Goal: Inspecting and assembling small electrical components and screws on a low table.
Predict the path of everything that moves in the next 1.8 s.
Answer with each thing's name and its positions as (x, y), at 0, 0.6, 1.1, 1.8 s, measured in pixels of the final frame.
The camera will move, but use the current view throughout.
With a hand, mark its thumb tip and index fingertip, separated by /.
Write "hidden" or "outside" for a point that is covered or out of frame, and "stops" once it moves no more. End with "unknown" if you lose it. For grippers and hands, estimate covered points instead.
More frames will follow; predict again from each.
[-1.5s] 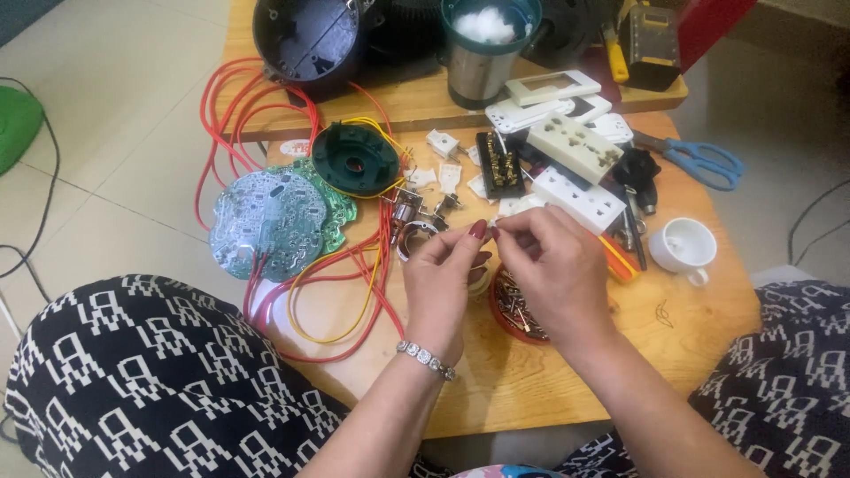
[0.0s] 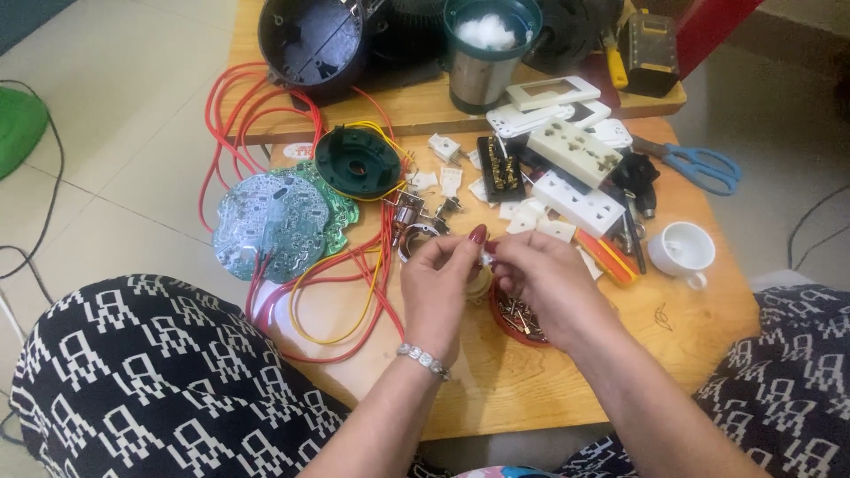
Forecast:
left hand: (478, 242)/(477, 244) (482, 243)/(476, 226) (485, 241)/(482, 229) (491, 243)/(485, 225)

